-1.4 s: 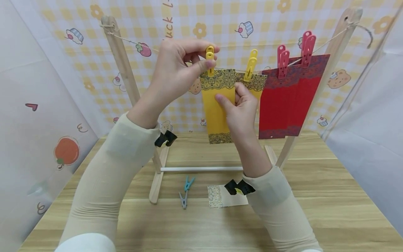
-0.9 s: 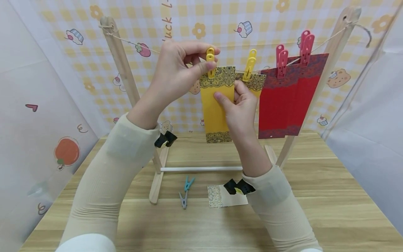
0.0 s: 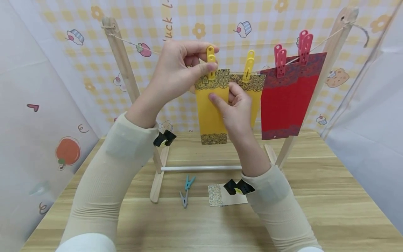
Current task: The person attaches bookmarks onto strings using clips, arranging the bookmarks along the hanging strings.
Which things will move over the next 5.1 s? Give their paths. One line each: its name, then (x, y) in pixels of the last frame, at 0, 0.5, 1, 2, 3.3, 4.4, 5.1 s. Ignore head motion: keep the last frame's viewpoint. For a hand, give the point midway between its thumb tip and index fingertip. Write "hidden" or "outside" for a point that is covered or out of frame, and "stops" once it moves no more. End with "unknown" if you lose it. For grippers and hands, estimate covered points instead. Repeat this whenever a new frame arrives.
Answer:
yellow bookmark with lace-patterned ends: (212, 107) (217, 109) (221, 109) (211, 109) stops
left hand: (216, 58) (215, 51) (213, 48) (201, 60) (167, 133) (172, 173) (179, 191)
right hand: (209, 89) (215, 98) (224, 105) (241, 116) (221, 157) (215, 187) (219, 195)

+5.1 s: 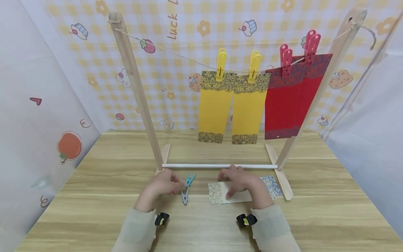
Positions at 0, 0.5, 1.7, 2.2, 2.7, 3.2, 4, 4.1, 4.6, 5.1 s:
gray plastic clip: (185, 197) (185, 198) (181, 196) (179, 188) (182, 181) (184, 171) (184, 162) (183, 159) (182, 156) (181, 154)
cream bookmark with lace-patterned ends: (235, 195) (235, 194) (236, 193) (236, 193) (235, 193) (235, 190) (226, 183) (225, 183) (217, 180) (213, 176)
left hand: (181, 188) (184, 192) (181, 189) (179, 187) (182, 181) (183, 172) (184, 162) (183, 160) (182, 155) (181, 154)
right hand: (221, 192) (223, 195) (224, 192) (223, 189) (223, 188) (222, 185) (215, 178) (214, 177) (208, 174) (205, 171)

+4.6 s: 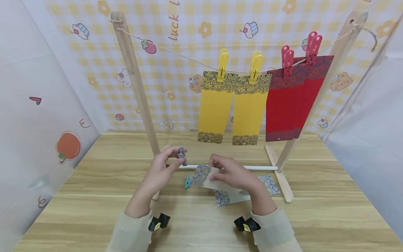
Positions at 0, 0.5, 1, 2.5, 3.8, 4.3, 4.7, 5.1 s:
gray plastic clip: (183, 156) (181, 155) (177, 151) (162, 94) (178, 42) (184, 48) (186, 56) (190, 58)
cream bookmark with lace-patterned ends: (217, 181) (213, 177) (210, 172) (201, 140) (198, 117) (198, 114) (197, 111) (197, 109)
left hand: (182, 156) (181, 154) (176, 151) (163, 92) (178, 38) (184, 42) (187, 50) (189, 53)
right hand: (208, 175) (205, 171) (205, 165) (199, 127) (200, 98) (199, 94) stops

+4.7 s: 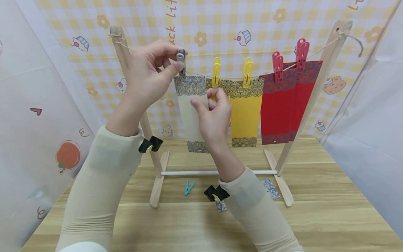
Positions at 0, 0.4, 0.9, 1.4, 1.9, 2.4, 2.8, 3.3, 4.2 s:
gray plastic clip: (181, 62) (185, 65) (186, 68) (184, 67) (185, 64) (185, 67) (189, 69) stops
left hand: (182, 57) (184, 60) (186, 64) (183, 64) (181, 57) (179, 56) (170, 61) (167, 84) (163, 140)
right hand: (194, 97) (194, 95) (192, 96) (190, 96) (192, 95) (197, 101) (206, 107) (217, 117) (226, 159)

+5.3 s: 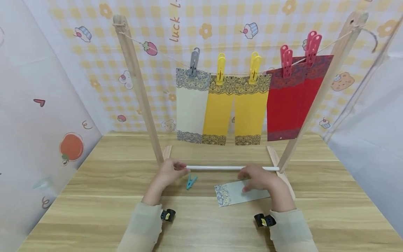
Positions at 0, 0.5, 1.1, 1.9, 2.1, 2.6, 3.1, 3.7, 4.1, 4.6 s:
turquoise plastic clip: (191, 183) (191, 183) (191, 188) (190, 184) (189, 183) (190, 185) (190, 186) (192, 182) (193, 178) (189, 171)
left hand: (185, 170) (191, 178) (191, 185) (188, 187) (188, 187) (189, 185) (191, 186) (194, 178) (194, 174) (190, 168)
right hand: (238, 187) (250, 194) (253, 194) (254, 195) (254, 197) (253, 196) (251, 194) (249, 192) (248, 192) (246, 190)

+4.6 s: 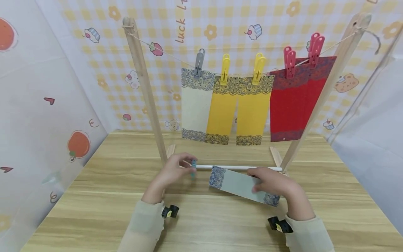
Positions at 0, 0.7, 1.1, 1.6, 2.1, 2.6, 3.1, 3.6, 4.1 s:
turquoise plastic clip: (193, 168) (189, 160) (185, 157) (183, 147) (172, 132) (167, 119) (159, 100) (149, 83) (144, 58)
pale blue bookmark with lace-patterned ends: (244, 185) (236, 182) (230, 180) (226, 177) (215, 167) (206, 157) (195, 146) (188, 136) (182, 127)
left hand: (194, 166) (187, 157) (183, 154) (181, 146) (169, 133) (165, 117) (157, 98) (148, 78) (142, 52)
right hand: (248, 189) (242, 186) (239, 185) (237, 184) (227, 176) (216, 166) (205, 158) (197, 150) (189, 142)

